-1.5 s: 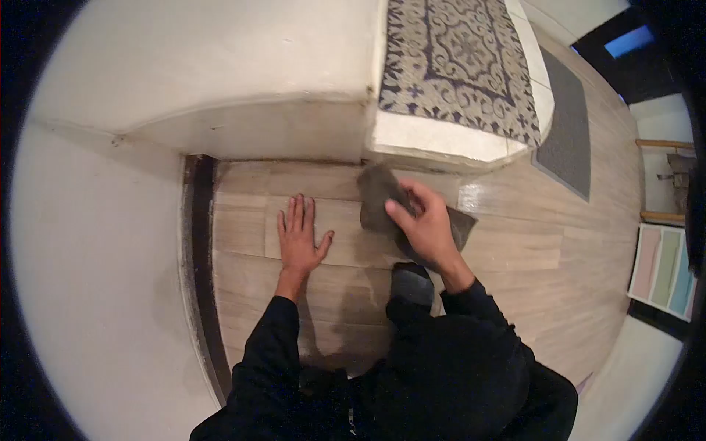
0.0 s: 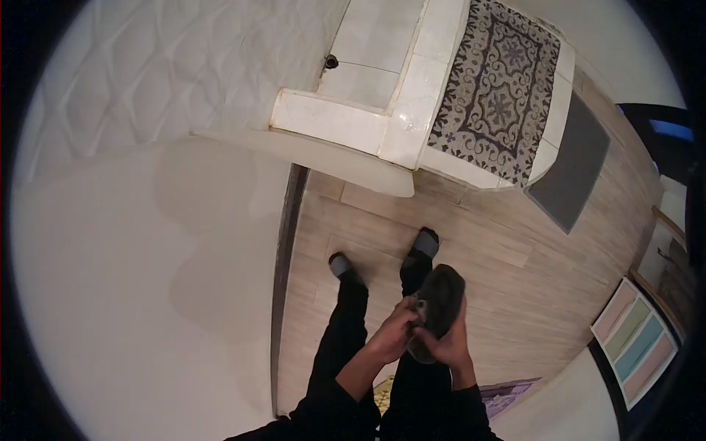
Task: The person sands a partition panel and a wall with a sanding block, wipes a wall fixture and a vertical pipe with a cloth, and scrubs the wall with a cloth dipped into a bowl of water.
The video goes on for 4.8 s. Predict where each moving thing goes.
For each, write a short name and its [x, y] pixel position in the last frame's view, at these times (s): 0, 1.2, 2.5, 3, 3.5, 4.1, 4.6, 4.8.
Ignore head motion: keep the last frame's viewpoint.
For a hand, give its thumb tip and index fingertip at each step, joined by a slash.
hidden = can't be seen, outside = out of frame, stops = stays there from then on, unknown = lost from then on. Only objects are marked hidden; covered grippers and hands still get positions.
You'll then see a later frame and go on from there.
dark gray cloth: [438, 305] [388, 156] [307, 139] [310, 131] [241, 124] [236, 120] [181, 91] [246, 114]
left hand: [415, 311]/[425, 301] [295, 165]/[298, 155] [295, 162]/[302, 156] [293, 158]/[302, 153] [298, 165]/[307, 151] [302, 167]/[310, 155] [328, 213]/[324, 195] [305, 174]/[308, 158]
right hand: [417, 328]/[447, 286] [374, 165]/[379, 146] [312, 155]/[302, 133] [307, 147]/[303, 128] [233, 131]/[233, 120] [229, 125]/[232, 114] [184, 107]/[186, 78] [237, 114]/[241, 98]

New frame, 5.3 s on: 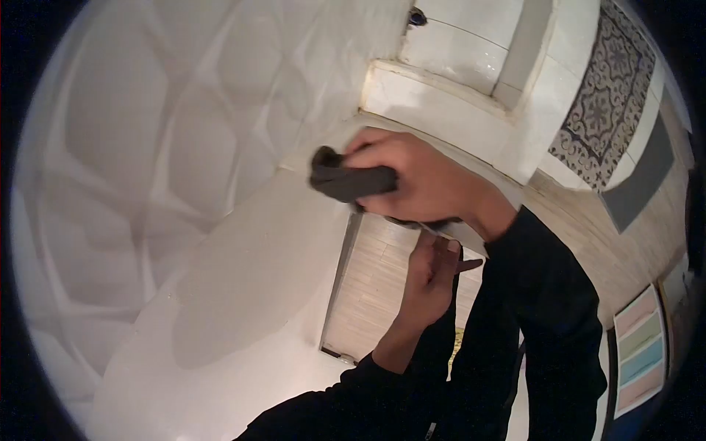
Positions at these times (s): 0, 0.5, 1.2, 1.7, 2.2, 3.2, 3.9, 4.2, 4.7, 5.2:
dark gray cloth: [355, 182] [371, 122] [479, 173] [505, 213] [444, 210] [479, 228] [457, 168] [384, 132] [520, 201] [409, 185]
left hand: [452, 240]/[458, 219] [454, 240]/[450, 212] [456, 234]/[456, 210] [453, 240]/[453, 211] [451, 240]/[453, 214] [452, 238]/[451, 206] [455, 241]/[441, 204] [456, 241]/[437, 202] [454, 241]/[451, 213] [453, 247]/[440, 211]
right hand: [366, 202]/[348, 184] [365, 131]/[363, 117] [475, 174]/[470, 155] [504, 232]/[493, 204] [457, 228]/[435, 201] [497, 252]/[473, 226] [446, 164]/[445, 147] [378, 135]/[371, 119] [516, 201]/[513, 183] [430, 203]/[402, 173]

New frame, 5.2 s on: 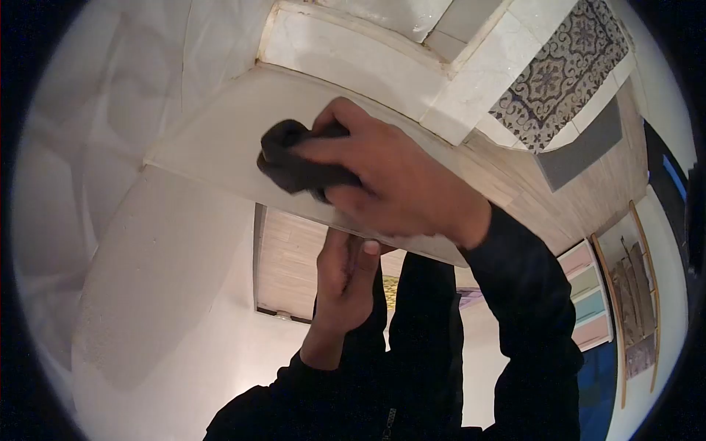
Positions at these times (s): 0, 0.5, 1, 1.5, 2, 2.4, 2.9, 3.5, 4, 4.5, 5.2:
dark gray cloth: [307, 165] [464, 175] [459, 209] [390, 190] [501, 203] [457, 121] [585, 154] [579, 206] [575, 374] [566, 156] [514, 75]
left hand: [372, 243]/[353, 190] [375, 236]/[354, 178] [370, 233]/[347, 181] [371, 239]/[362, 189] [375, 236]/[366, 187] [374, 234]/[367, 186] [375, 236]/[362, 184] [376, 241]/[373, 206] [557, 356]/[610, 303] [546, 150]/[542, 140] [496, 163]/[489, 157]
right hand: [338, 188]/[296, 149] [459, 172]/[454, 152] [463, 235]/[454, 198] [407, 220]/[383, 174] [492, 204]/[494, 182] [467, 151]/[457, 126] [602, 154]/[606, 152] [593, 240]/[595, 224] [597, 384]/[602, 364] [566, 168]/[570, 119] [516, 90]/[511, 58]

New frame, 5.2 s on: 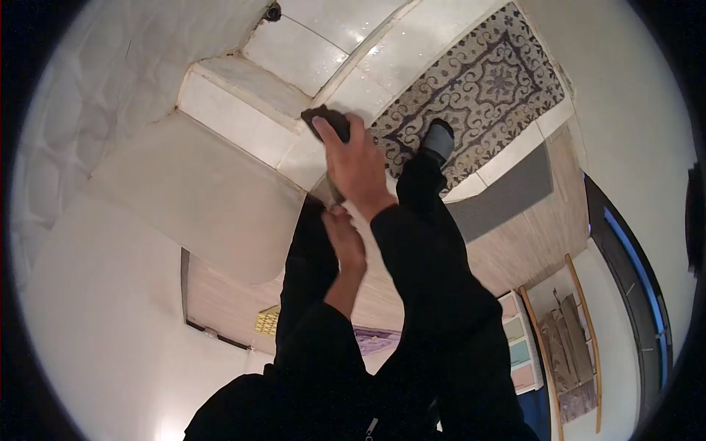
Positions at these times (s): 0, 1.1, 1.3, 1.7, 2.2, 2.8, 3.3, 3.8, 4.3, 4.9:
dark gray cloth: [329, 130] [389, 119] [479, 115] [268, 192] [563, 232] outside outside outside outside outside
left hand: [336, 207]/[339, 202] [479, 321]/[480, 295] [472, 319]/[469, 303] [464, 322]/[463, 291] [422, 327]/[422, 316] [229, 438]/[214, 425] outside outside outside outside
right hand: [331, 143]/[326, 115] [417, 114]/[411, 93] [476, 121]/[482, 95] [280, 183]/[255, 157] [533, 264]/[558, 243] outside outside outside outside outside

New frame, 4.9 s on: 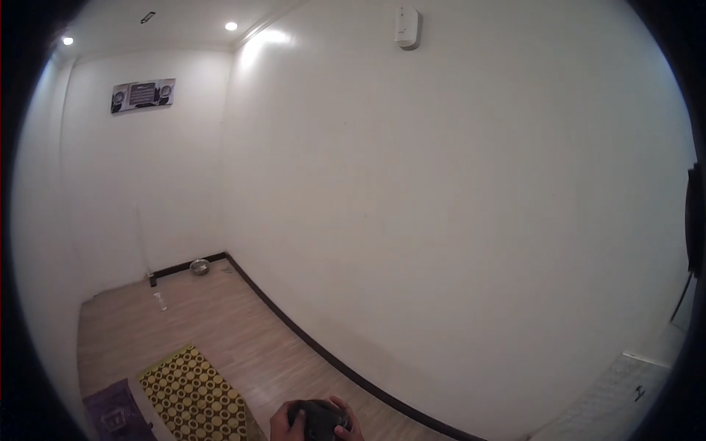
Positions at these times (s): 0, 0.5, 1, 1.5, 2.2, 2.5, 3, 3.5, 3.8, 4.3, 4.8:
dark gray cloth: [318, 420] [323, 289] [347, 181] [442, 32] [429, 48] [369, 76] [257, 89] [282, 66] [334, 62] [401, 51] [374, 22]
left hand: [304, 411]/[304, 403] [303, 286]/[291, 279] [328, 214]/[337, 194] [277, 83]/[275, 78] [351, 112]/[344, 97] [313, 55]/[301, 42] [245, 5]/outside outside outside outside [351, 76]/[348, 50]
right hand: [336, 431]/[330, 399] [357, 319]/[353, 309] [344, 199]/[367, 168] [431, 44]/[460, 34] [433, 60]/[436, 43] [388, 96]/[366, 75] [278, 109]/[244, 91] [298, 84]/[269, 64] [351, 80]/[325, 59] [419, 72]/[405, 46] outside

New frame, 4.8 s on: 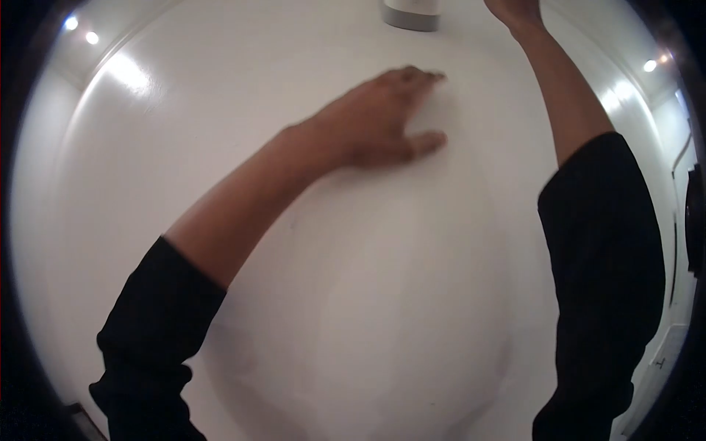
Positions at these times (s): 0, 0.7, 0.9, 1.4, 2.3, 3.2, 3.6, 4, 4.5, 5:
dark gray cloth: [533, 41] outside outside outside outside outside outside [387, 2] outside outside
left hand: [439, 136]/[437, 74] [390, 385]/[433, 303] [319, 263]/[343, 186] [331, 228]/[350, 152] [339, 195]/[360, 123] [321, 228]/[340, 152] [242, 348]/[266, 286] [236, 378]/[252, 326] [231, 393]/[235, 346] [254, 421]/[236, 362]
right hand: outside outside outside outside [406, 6]/outside outside outside [407, 27]/[390, 18] outside outside

